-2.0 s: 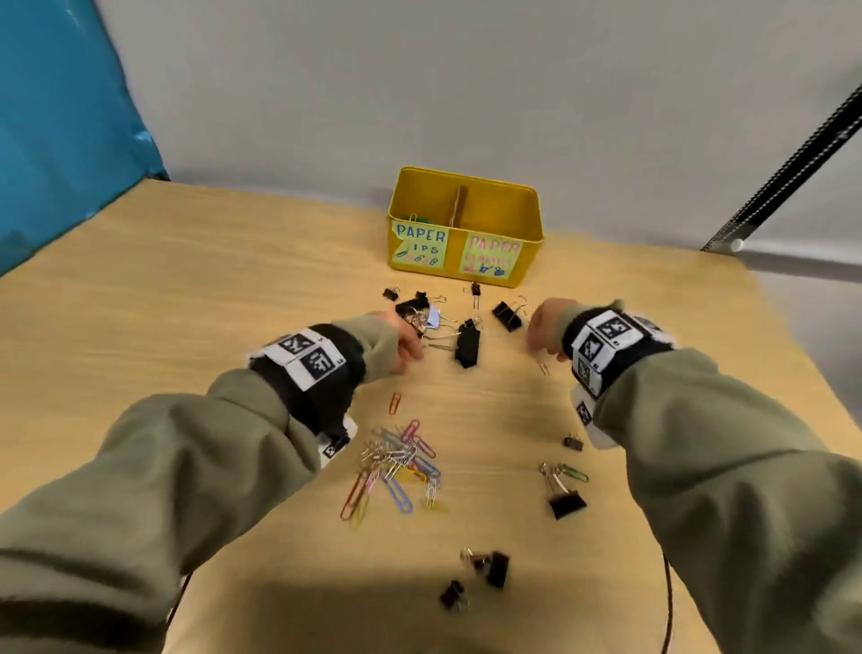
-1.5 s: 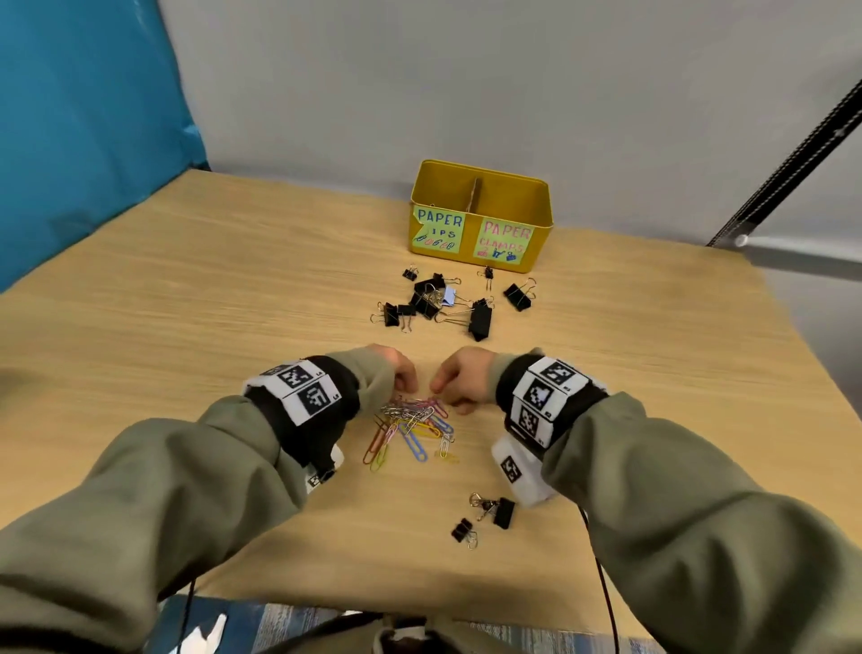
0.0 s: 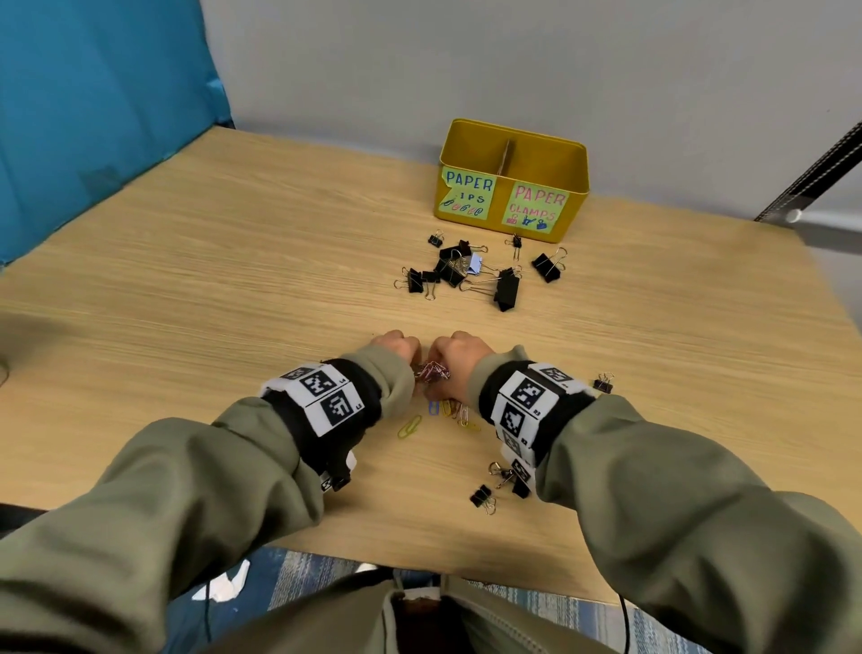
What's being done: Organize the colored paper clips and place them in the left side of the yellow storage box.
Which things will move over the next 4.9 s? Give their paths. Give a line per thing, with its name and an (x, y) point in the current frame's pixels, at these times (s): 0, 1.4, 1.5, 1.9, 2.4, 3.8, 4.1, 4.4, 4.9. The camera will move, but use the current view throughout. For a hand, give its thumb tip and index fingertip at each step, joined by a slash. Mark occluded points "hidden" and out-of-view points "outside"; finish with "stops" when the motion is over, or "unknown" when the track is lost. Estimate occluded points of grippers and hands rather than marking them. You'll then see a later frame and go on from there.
bunch of colored paper clips: (434, 372) (486, 111) (484, 128) hidden hidden hidden hidden hidden hidden
blue paper clip bunch: (451, 390) (451, 390) (451, 390) (451, 390) (451, 390) (444, 400) (434, 392) (428, 390) (456, 309)
left hand: (411, 377)/(414, 353) (472, 116)/(470, 117) (469, 134)/(464, 133) (454, 187)/(454, 187) (421, 286)/(429, 266) (412, 423)/(419, 373) (410, 382)/(416, 371) (411, 381)/(416, 376) (409, 320)/(413, 309)
right hand: (425, 393)/(434, 358) (484, 125)/(486, 115) (478, 143)/(476, 135) (474, 167)/(467, 169) (459, 256)/(463, 255) (459, 432)/(467, 387) (437, 407)/(436, 386) (435, 393)/(436, 388) (462, 317)/(461, 316)

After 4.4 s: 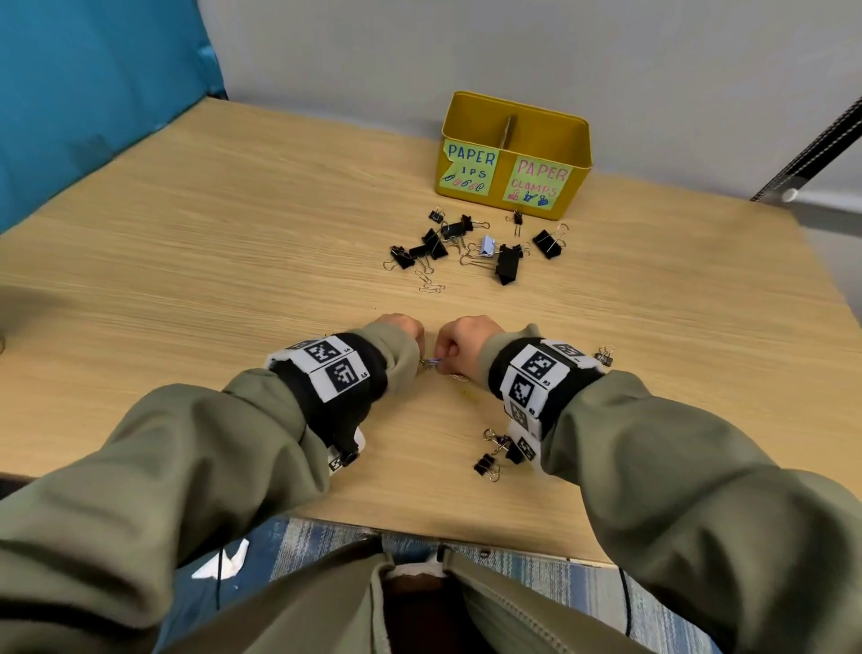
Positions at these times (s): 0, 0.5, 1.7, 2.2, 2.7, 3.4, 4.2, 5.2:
blue paper clip bunch: (431, 363) (459, 282) hidden hidden hidden hidden hidden hidden
small bunch of silver paper clips: hidden (411, 362) (411, 362) (411, 362) (411, 362) (411, 362) hidden (399, 321)
white and silver paper clips: hidden (456, 375) (456, 375) (454, 374) (450, 382) (466, 331) hidden (450, 324)
left hand: (414, 354)/(419, 350) (412, 293)/(417, 281) (426, 290)/(437, 280) (416, 293)/(419, 285) (418, 317)/(424, 314) (404, 315)/(423, 315) (420, 362)/(407, 352) (390, 335)/(397, 324)
right hand: (438, 367)/(439, 361) (465, 290)/(464, 290) (465, 322)/(459, 318) (450, 394)/(457, 370) (459, 382)/(457, 378) (470, 341)/(471, 335) (459, 334)/(467, 334) (459, 329)/(437, 326)

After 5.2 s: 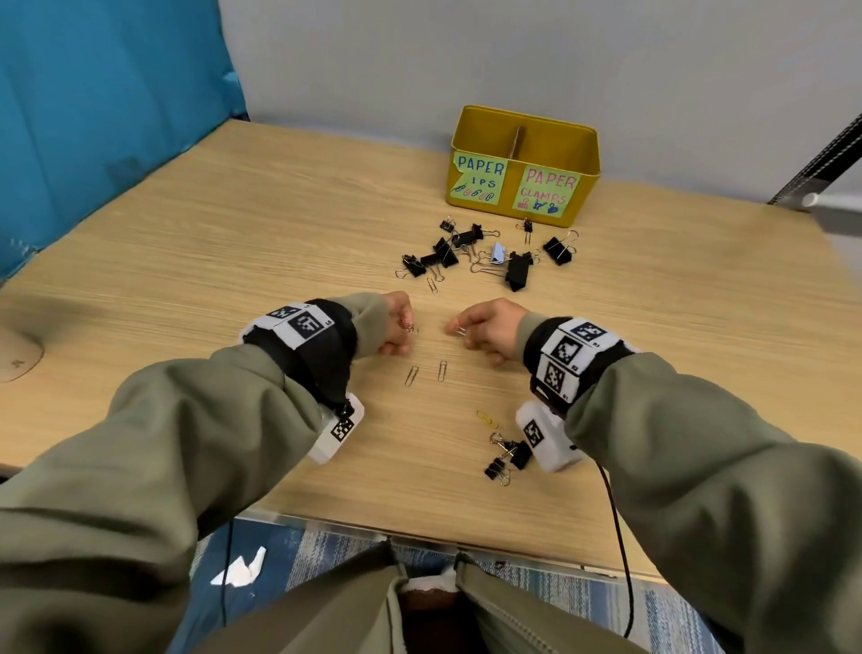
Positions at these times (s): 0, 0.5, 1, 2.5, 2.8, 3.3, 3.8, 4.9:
white and silver paper clips: (461, 330) hidden hidden hidden hidden (551, 219) hidden hidden
yellow paper clip: (488, 419) (488, 419) (488, 419) hidden (531, 281) (531, 220) hidden hidden
left hand: (402, 342)/(409, 330) (424, 381)/(405, 368) (416, 364)/(413, 365) (425, 287)/(442, 280) (425, 279)/(432, 283) (433, 273)/(439, 279) (438, 284)/(446, 288) (434, 277)/(439, 284)
right hand: (469, 336)/(448, 333) (440, 372)/(434, 360) (454, 366)/(453, 373) (504, 338)/(507, 352) (535, 270)/(540, 273) (539, 205)/(537, 210) (522, 232)/(543, 233) (519, 242)/(526, 239)

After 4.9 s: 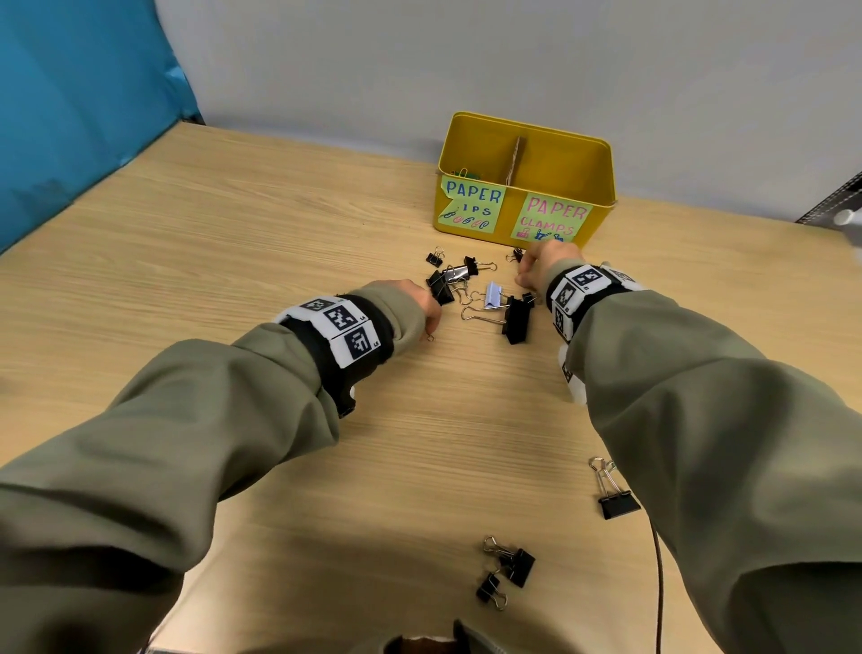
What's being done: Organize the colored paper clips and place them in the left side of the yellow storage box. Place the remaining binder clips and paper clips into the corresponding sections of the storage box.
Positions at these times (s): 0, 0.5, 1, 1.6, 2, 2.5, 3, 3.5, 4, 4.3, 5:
pair of black binder clips: (505, 573) (505, 573) (505, 573) (505, 573) (505, 573) (505, 573) (505, 573) (491, 538) (445, 448) (448, 406) (561, 159)
medium black binder clip: (618, 504) (618, 504) (618, 504) (618, 504) (618, 504) (618, 504) (618, 504) (592, 448) (566, 391) (563, 361) (586, 160)
left hand: (418, 328)/(424, 331) (435, 332)/(432, 319) (452, 288)/(439, 294) (448, 236)/(454, 263) (477, 118)/(497, 132) (505, 83)/(484, 120) (491, 618)/(562, 532) (500, 521)/(490, 534) (443, 473)/(454, 442) (448, 429)/(457, 408) (573, 168)/(583, 147)
right hand: (518, 277)/(525, 272) (532, 284)/(538, 276) (528, 268)/(541, 261) (509, 242)/(503, 264) (506, 125)/(507, 123) (502, 119)/(503, 138) (599, 500)/(610, 409) (569, 460)/(574, 448) (545, 375)/(550, 370) (553, 336)/(552, 340) (580, 139)/(580, 147)

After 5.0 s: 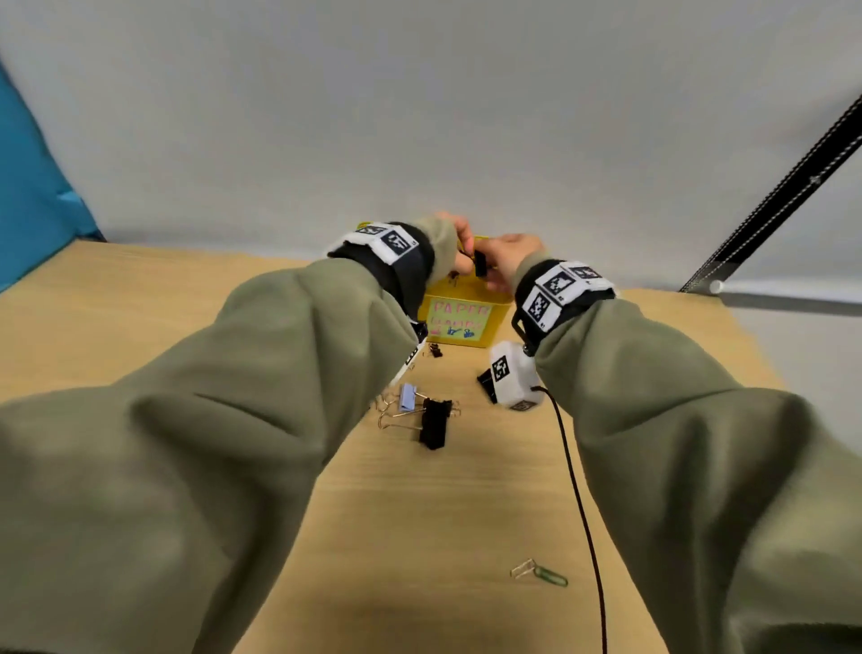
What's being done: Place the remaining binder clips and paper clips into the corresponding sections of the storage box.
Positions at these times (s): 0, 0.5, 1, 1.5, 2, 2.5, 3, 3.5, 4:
large black binder clip: (434, 423) (434, 423) (409, 397) (429, 398) (487, 251) hidden hidden hidden hidden
medium black binder clip: (488, 386) (492, 387) (482, 349) (471, 309) (460, 266) hidden hidden hidden hidden
light blue binder clip: (407, 396) (407, 396) (407, 396) (407, 396) (407, 396) (407, 396) (388, 382) (390, 397) hidden
black binder clip: (309, 455) (309, 455) (309, 455) (309, 455) (309, 455) (309, 455) (309, 455) (309, 455) (313, 473)
small black binder clip: (338, 413) (338, 413) (338, 413) (338, 413) (338, 413) (338, 413) (367, 387) (310, 396) (275, 414)
black binder clip bunch: (354, 398) (354, 398) (369, 359) (386, 317) (404, 272) hidden hidden hidden hidden
small black binder clip: (386, 363) (386, 363) (386, 363) (386, 363) (386, 363) (386, 363) (385, 363) (386, 388) hidden
left hand: (469, 273)/(472, 257) (349, 417)/(354, 349) (366, 405)/(378, 369) (346, 406)/(361, 381) (415, 285)/(424, 254) (419, 267)/(418, 245) (370, 408)/(372, 368) (308, 405)/(307, 385) (272, 423)/(267, 409)
right hand: (472, 246)/(474, 252) (467, 392)/(496, 358) (403, 421)/(404, 369) (424, 431)/(417, 381) (468, 281)/(474, 241) (454, 277)/(477, 243) (370, 407)/(394, 345) (378, 419)/(374, 392) (319, 460)/(301, 432)

